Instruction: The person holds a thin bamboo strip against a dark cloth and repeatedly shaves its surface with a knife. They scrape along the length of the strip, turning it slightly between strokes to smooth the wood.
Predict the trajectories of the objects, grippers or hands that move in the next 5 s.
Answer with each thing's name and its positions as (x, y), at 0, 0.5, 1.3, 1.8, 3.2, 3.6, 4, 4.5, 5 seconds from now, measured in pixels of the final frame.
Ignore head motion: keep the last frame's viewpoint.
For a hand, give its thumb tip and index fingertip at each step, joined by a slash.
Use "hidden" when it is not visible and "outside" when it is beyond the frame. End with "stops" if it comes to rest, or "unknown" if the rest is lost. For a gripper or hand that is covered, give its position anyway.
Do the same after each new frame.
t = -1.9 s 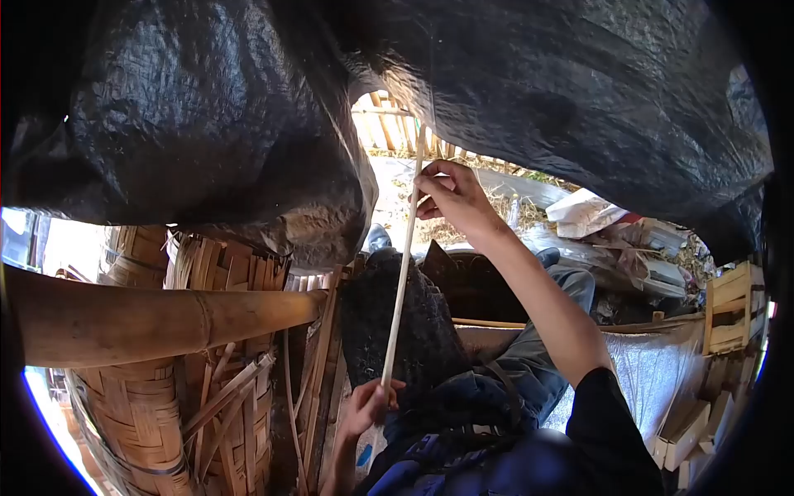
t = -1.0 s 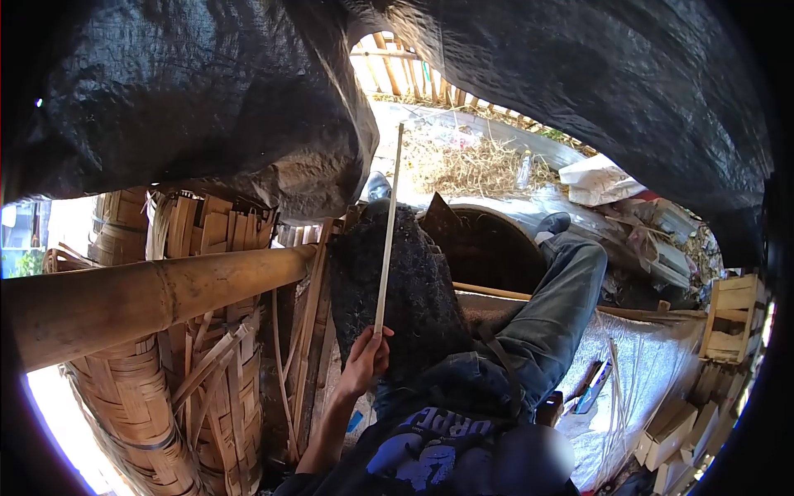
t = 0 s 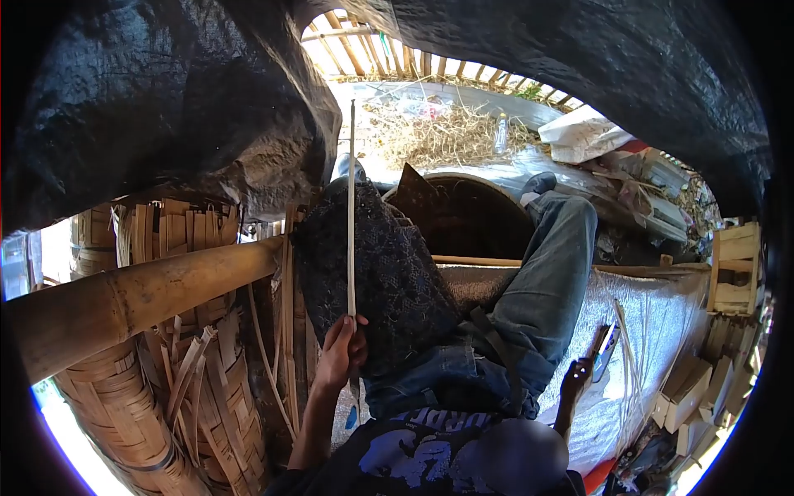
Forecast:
thin bamboo strip: (351, 248) (357, 239) (346, 245) (343, 247) (331, 260) (341, 275) (340, 279) (348, 273) (367, 272)
knife with blue handle: (605, 353) (605, 353) (605, 353) hidden (596, 345) (529, 264) (384, 189) (362, 154) (381, 174)
left hand: (346, 318)/(364, 323) (348, 315)/(366, 323) (337, 321)/(353, 331) (339, 322)/(352, 330) (340, 327)/(357, 331) (346, 334)/(363, 336) (348, 343)/(365, 345) (351, 327)/(365, 327) (364, 339)/(359, 338)
right hand: (574, 362)/(579, 359) (536, 385)/(540, 381) (529, 379)/(531, 377) (590, 311)/(594, 300) (594, 352)/(600, 348) (534, 288)/(537, 263) (363, 186)/(369, 191) (346, 157)/(356, 158) (367, 182)/(373, 188)

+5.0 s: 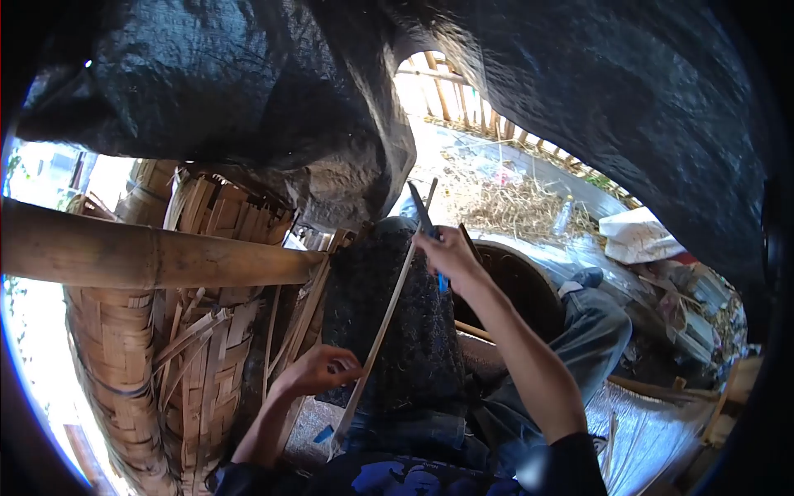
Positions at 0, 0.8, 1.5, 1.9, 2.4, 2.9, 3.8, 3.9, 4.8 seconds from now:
thin bamboo strip: (387, 316) (355, 311) (369, 327) (370, 331) (366, 330) (351, 334) (364, 337) stops
knife with blue handle: (429, 233) (378, 258) (388, 288) (395, 285) (423, 234) (379, 280) (397, 297) (396, 300) (392, 289)
left hand: (361, 373)/(358, 371) (353, 288)/(361, 313) (373, 317)/(362, 332) (374, 318)/(365, 332) (368, 318)/(363, 334) (353, 309)/(358, 333) (370, 317)/(369, 334) stops
right hand: (415, 235)/(419, 242) (381, 265)/(397, 267) (387, 288)/(419, 303) (388, 283)/(421, 299) (425, 231)/(442, 244) (380, 281)/(406, 292) (411, 307)/(423, 304) (408, 310)/(421, 310) (401, 293)/(426, 307)

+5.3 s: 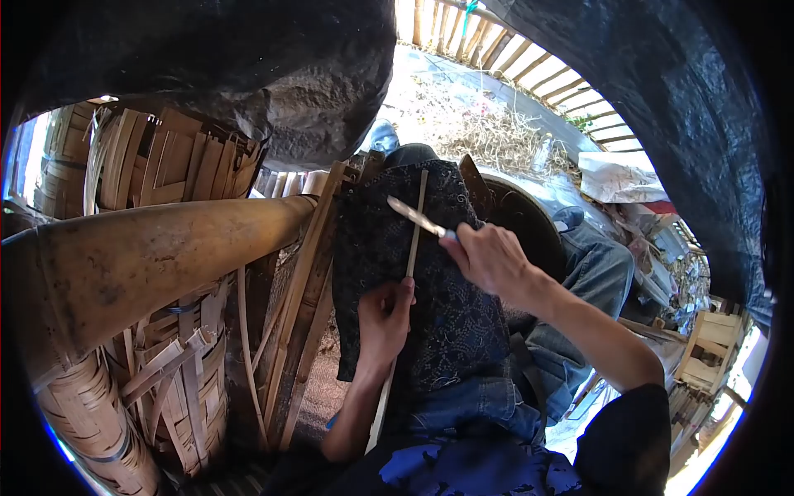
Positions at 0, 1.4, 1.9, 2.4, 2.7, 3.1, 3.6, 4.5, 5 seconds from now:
thin bamboo strip: (403, 305) (407, 309) (415, 312) (395, 306) (387, 310) (393, 312) (393, 313) (396, 309) (410, 330)
knife with blue handle: (443, 232) (482, 209) (462, 200) (447, 257) (431, 248) (432, 241) (432, 235) (419, 194) (458, 221)
left hand: (409, 278)/(413, 304) (413, 283)/(412, 309) (422, 289)/(414, 308) (397, 276)/(406, 302) (386, 276)/(401, 300) (393, 279)/(404, 306) (394, 277)/(403, 306) (395, 278)/(404, 305) (403, 310)/(420, 329)
right hand: (443, 238)/(470, 248) (485, 217)/(499, 236) (458, 210)/(478, 223) (450, 264)/(474, 273) (435, 253)/(466, 266) (432, 249)/(467, 260) (431, 240)/(468, 252) (420, 197)/(457, 212) (463, 229)/(478, 241)

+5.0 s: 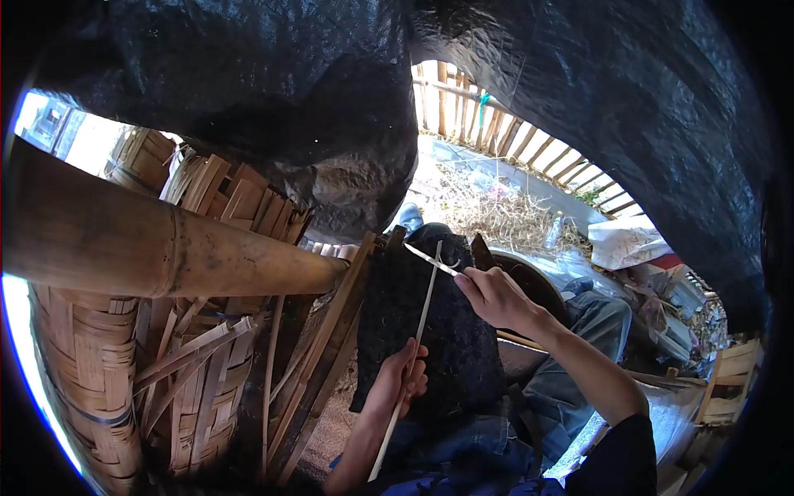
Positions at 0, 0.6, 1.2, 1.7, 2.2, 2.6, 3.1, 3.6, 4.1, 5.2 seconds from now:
thin bamboo strip: (413, 356) (410, 363) (408, 358) (405, 365) (415, 360) (405, 356) (414, 357) (413, 356) (398, 343) (411, 350)
knife with blue handle: (455, 273) (452, 277) (442, 277) (442, 286) (471, 265) (459, 278) (455, 305) (468, 255) (446, 297) (449, 293)
left hand: (409, 339)/(422, 356) (407, 340)/(415, 371) (407, 338)/(405, 368) (403, 341)/(399, 371) (411, 340)/(408, 371) (406, 333)/(410, 363) (419, 334)/(420, 365) (415, 335)/(417, 367) (396, 325)/(402, 342) (414, 330)/(418, 333)
right hand: (458, 278)/(472, 290) (454, 282)/(474, 291) (441, 282)/(463, 288) (443, 294)/(467, 301) (472, 266)/(486, 282) (464, 277)/(475, 295) (455, 308)/(480, 320) (469, 259)/(483, 280) (451, 297)/(463, 314) (449, 294)/(474, 311)

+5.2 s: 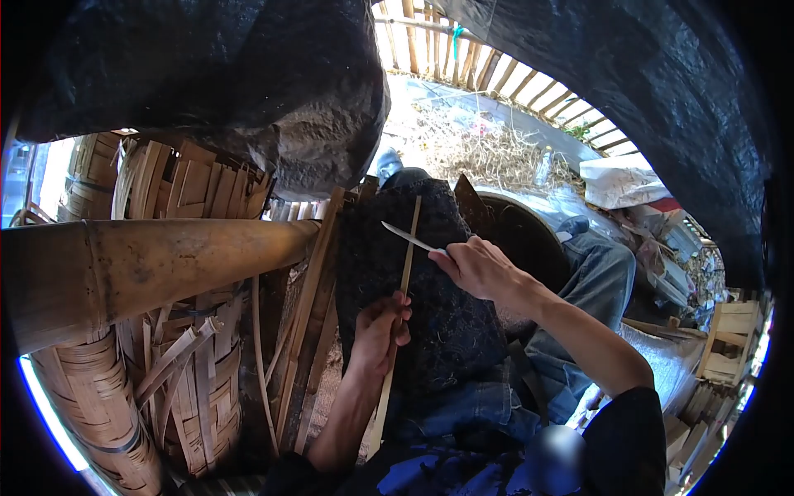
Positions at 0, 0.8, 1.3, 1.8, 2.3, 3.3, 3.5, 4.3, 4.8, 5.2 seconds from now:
knife with blue handle: (434, 250) (429, 260) (421, 255) (427, 210) (422, 207) (450, 237) (445, 247) (453, 207) (458, 223) (452, 244)
left hand: (399, 297)/(404, 299) (391, 299)/(401, 297) (386, 300)/(397, 297) (387, 297)/(398, 298) (384, 292)/(398, 296) (399, 297)/(405, 298) (407, 308)/(408, 314) (409, 307)/(411, 315) (379, 297)/(394, 306) (390, 289)/(399, 294)
right hand: (433, 252)/(465, 268) (430, 265)/(458, 279) (424, 260)/(456, 273) (429, 217)/(454, 227) (430, 215)/(452, 218) (448, 245)/(477, 252) (445, 254)/(474, 260) (455, 224)/(479, 220) (465, 227)/(477, 242) (458, 248)/(472, 266)

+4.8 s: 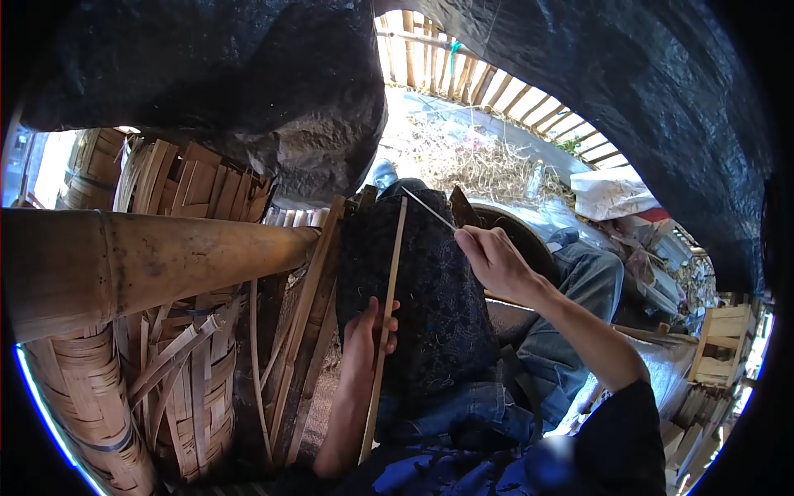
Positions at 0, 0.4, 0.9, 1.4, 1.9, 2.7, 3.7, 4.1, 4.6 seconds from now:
thin bamboo strip: (386, 322) (392, 316) (393, 315) (384, 304) (404, 310) (400, 320) stops
knife with blue handle: (454, 229) (449, 249) (418, 205) (413, 174) (451, 265) (436, 266) (431, 242) (420, 216) (443, 192)
left hand: (378, 300)/(392, 309) (388, 292)/(397, 297) (387, 291)/(401, 296) (374, 306)/(396, 323) (400, 316)/(408, 325) (395, 325)/(404, 333) stops
right hand: (461, 233)/(472, 248) (454, 252)/(467, 270) (399, 218)/(395, 230) (398, 184)/(393, 198) (454, 268)/(472, 282) (434, 271)/(463, 283) (430, 246)/(460, 260) (426, 222)/(442, 238) (438, 183)/(451, 200)

